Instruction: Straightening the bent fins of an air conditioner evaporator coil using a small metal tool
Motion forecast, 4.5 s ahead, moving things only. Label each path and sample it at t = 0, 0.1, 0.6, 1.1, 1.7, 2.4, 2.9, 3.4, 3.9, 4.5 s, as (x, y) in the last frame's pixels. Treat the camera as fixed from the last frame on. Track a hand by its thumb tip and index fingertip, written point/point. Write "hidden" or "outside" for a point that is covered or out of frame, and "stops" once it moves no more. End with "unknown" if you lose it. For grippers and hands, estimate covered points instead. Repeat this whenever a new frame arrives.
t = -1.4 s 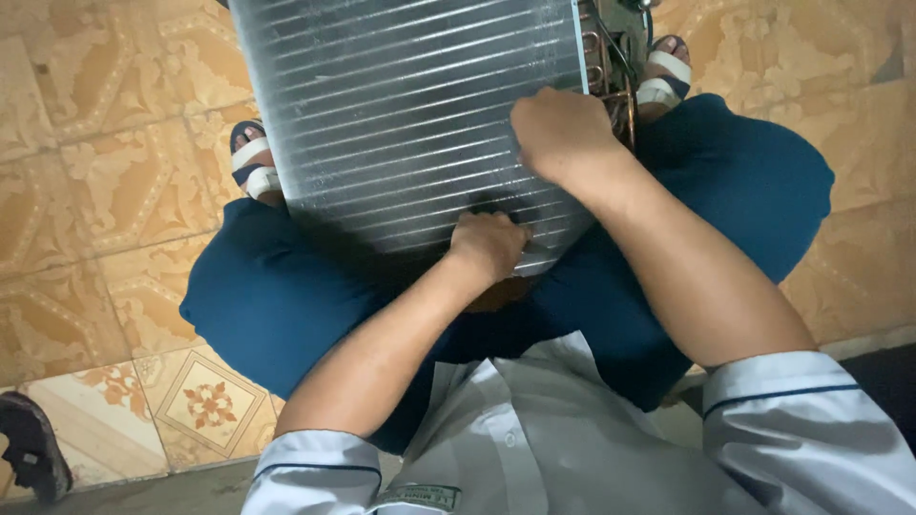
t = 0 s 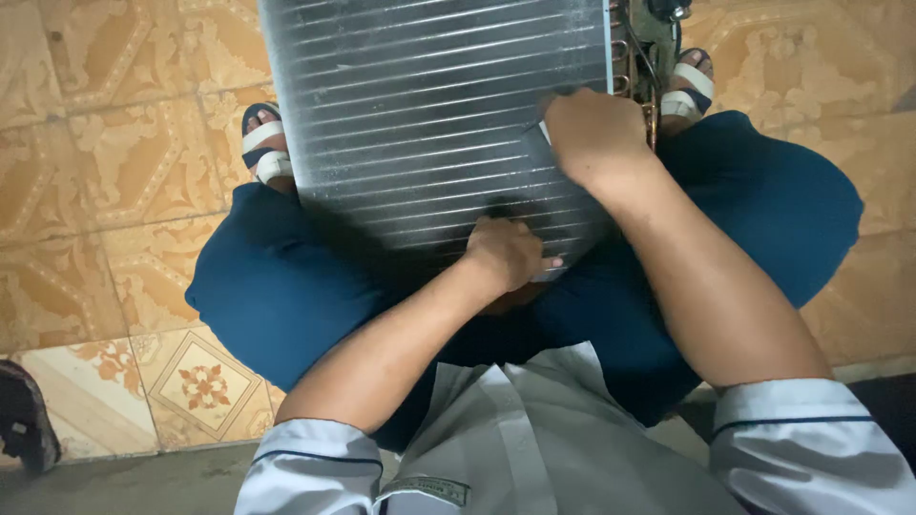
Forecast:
small thin metal blade: (540, 137) (541, 141) (567, 109) (549, 111) hidden hidden hidden hidden hidden hidden
left hand: (549, 262)/(519, 267) (558, 261)/(518, 272) (504, 205)/(502, 204) (527, 122)/(525, 121) (523, 145)/(534, 126) (523, 137)/(532, 118) (520, 141)/(534, 120) (522, 140)/(536, 119) (523, 139)/(537, 120) (517, 140)/(532, 113)
right hand: (570, 128)/(570, 130) (569, 133)/(580, 133) (606, 126)/(607, 116) (586, 115)/(586, 98) (575, 129)/(571, 127) (576, 140)/(572, 136) (578, 134)/(576, 140) (569, 133)/(567, 135) (568, 136)/(568, 142) (554, 131)/(550, 119)

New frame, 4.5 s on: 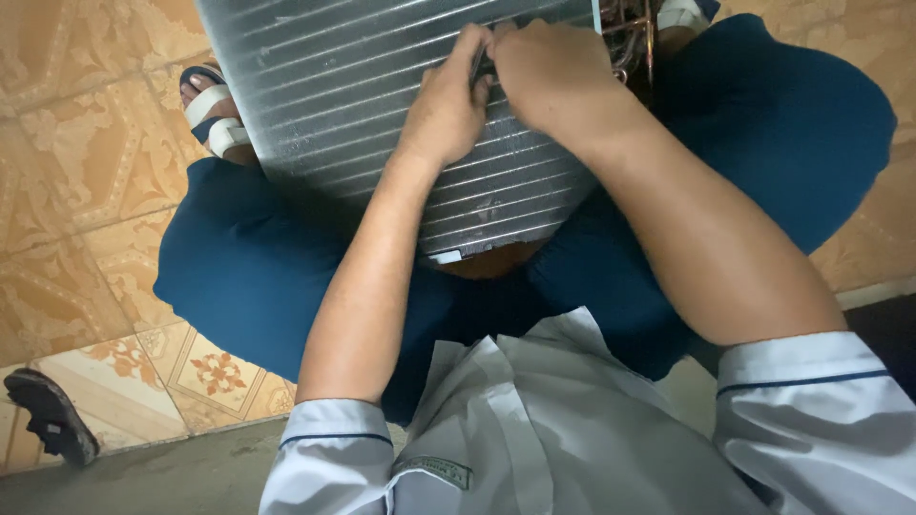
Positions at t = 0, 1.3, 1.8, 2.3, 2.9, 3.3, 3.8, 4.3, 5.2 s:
right hand: (524, 70)/(518, 56) (534, 47)/(533, 44) (534, 41)/(532, 49) (528, 48)/(528, 48) (516, 49)/(527, 47) (515, 61)/(523, 51) (505, 55)/(515, 53) (509, 69)/(517, 59) (537, 30)/(545, 34)

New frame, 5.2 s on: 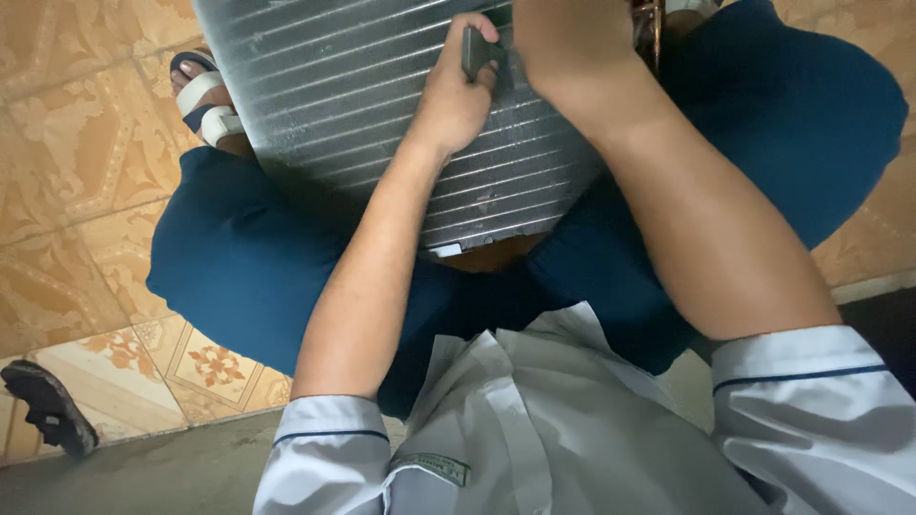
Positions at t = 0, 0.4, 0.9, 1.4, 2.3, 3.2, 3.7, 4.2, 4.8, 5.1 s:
dark gray flat metal tool: (477, 51) (476, 51) (480, 55) (485, 57) (487, 51) (484, 50) (482, 50) (462, 38) stops
left hand: (484, 74)/(491, 33) (486, 71)/(492, 34) (486, 77)/(497, 39) (489, 81)/(500, 47) (509, 69)/(509, 39) (497, 62)/(501, 34) (503, 57)/(503, 34) (479, 50)/(485, 23) (479, 58)/(489, 26) (482, 57)/(489, 28)
right hand: (540, 18)/(548, 22) (533, 26)/(542, 27) (535, 20)/(543, 22) (528, 26)/(537, 28) (519, 37)/(537, 36) (530, 31)/(538, 29) (522, 37)/(533, 35) (538, 26)/(543, 30) (532, 29)/(538, 34) (532, 28)/(534, 28)

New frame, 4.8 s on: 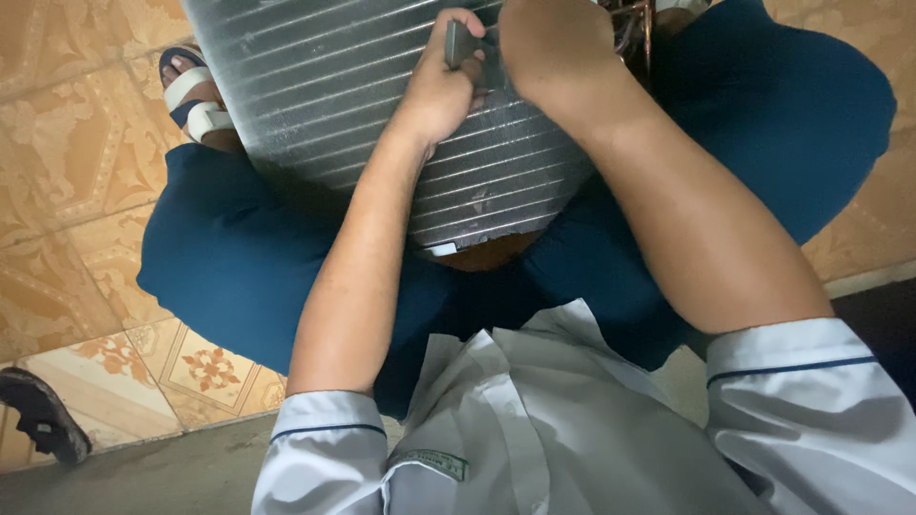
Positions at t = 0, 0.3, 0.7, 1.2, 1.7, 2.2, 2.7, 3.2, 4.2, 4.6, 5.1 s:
dark gray flat metal tool: (458, 43) (458, 45) (463, 50) (466, 56) stops
left hand: (471, 60)/(481, 28) (475, 59)/(481, 31) (474, 67)/(484, 33) (477, 74)/(483, 37) (476, 85)/(485, 45) (478, 74)/(485, 39) (475, 84)/(485, 40) stops
right hand: (524, 30)/(530, 36) (524, 30)/(526, 30) (523, 33)/(528, 38) (524, 33)/(527, 38) (513, 42)/(517, 35) (503, 51)/(517, 42) (538, 60)/(541, 65) (540, 64)/(540, 71) stops

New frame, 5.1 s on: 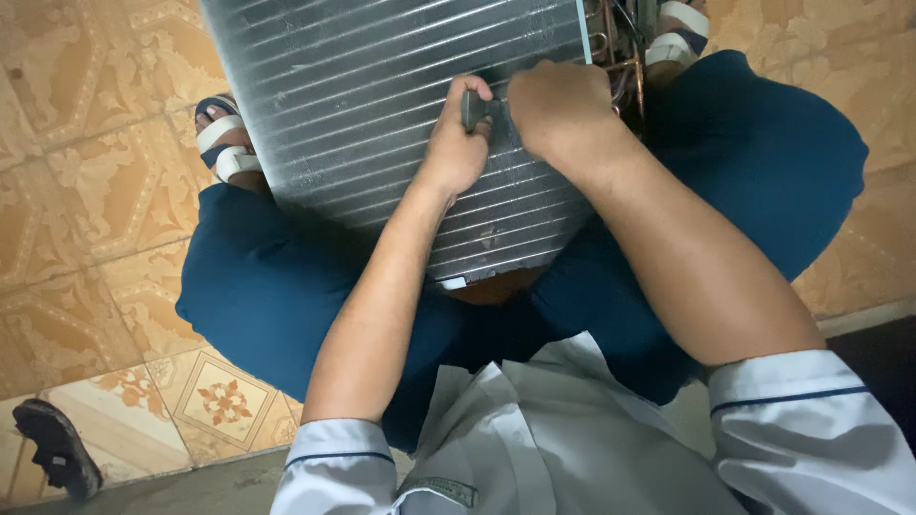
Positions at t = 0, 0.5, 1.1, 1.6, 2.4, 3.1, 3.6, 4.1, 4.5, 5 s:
right hand: (547, 115)/(548, 119) (545, 112)/(546, 119) (542, 114)/(551, 120) (542, 114)/(547, 120) (544, 99)/(544, 99) (543, 96)/(543, 102) (542, 91)/(539, 94) (544, 93)/(540, 98) stops

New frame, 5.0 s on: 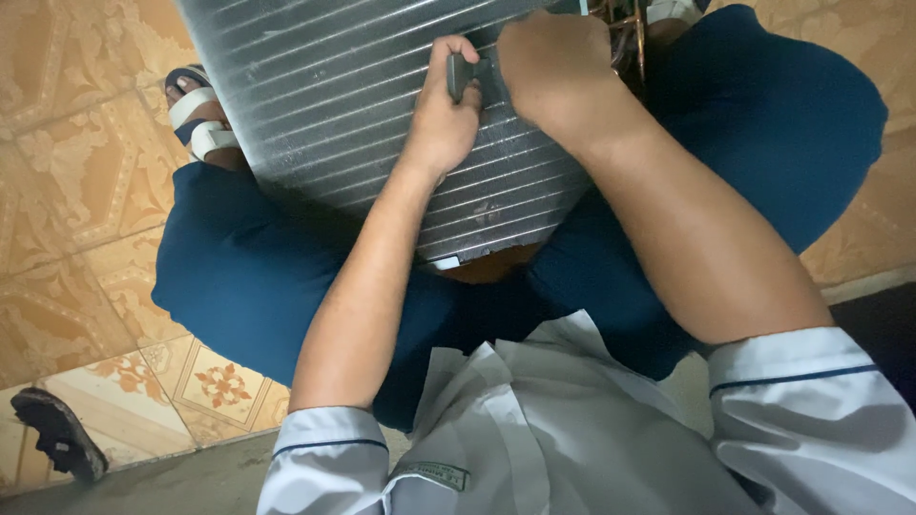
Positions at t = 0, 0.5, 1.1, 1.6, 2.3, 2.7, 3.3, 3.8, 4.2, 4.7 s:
dark gray flat metal tool: (459, 76) (463, 76) (468, 78) (461, 76) (481, 81) (466, 79) (467, 81) (465, 85) (462, 84) (446, 71)
left hand: (469, 92)/(474, 56) (471, 95)/(475, 56) (471, 100)/(480, 60) (466, 100)/(474, 56) (475, 106)/(483, 58) (470, 103)/(480, 58) (473, 106)/(480, 59) (479, 108)/(485, 63) (478, 108)/(481, 62) (460, 98)/(463, 46)
right hand: (540, 64)/(537, 69) (534, 60)/(539, 59) (541, 64)/(538, 64) (541, 69)/(534, 71) (533, 67)/(530, 66) (539, 66)/(533, 67) (530, 81)/(529, 76) (521, 76)/(524, 79) (521, 77)/(524, 84) (534, 76)/(530, 82)

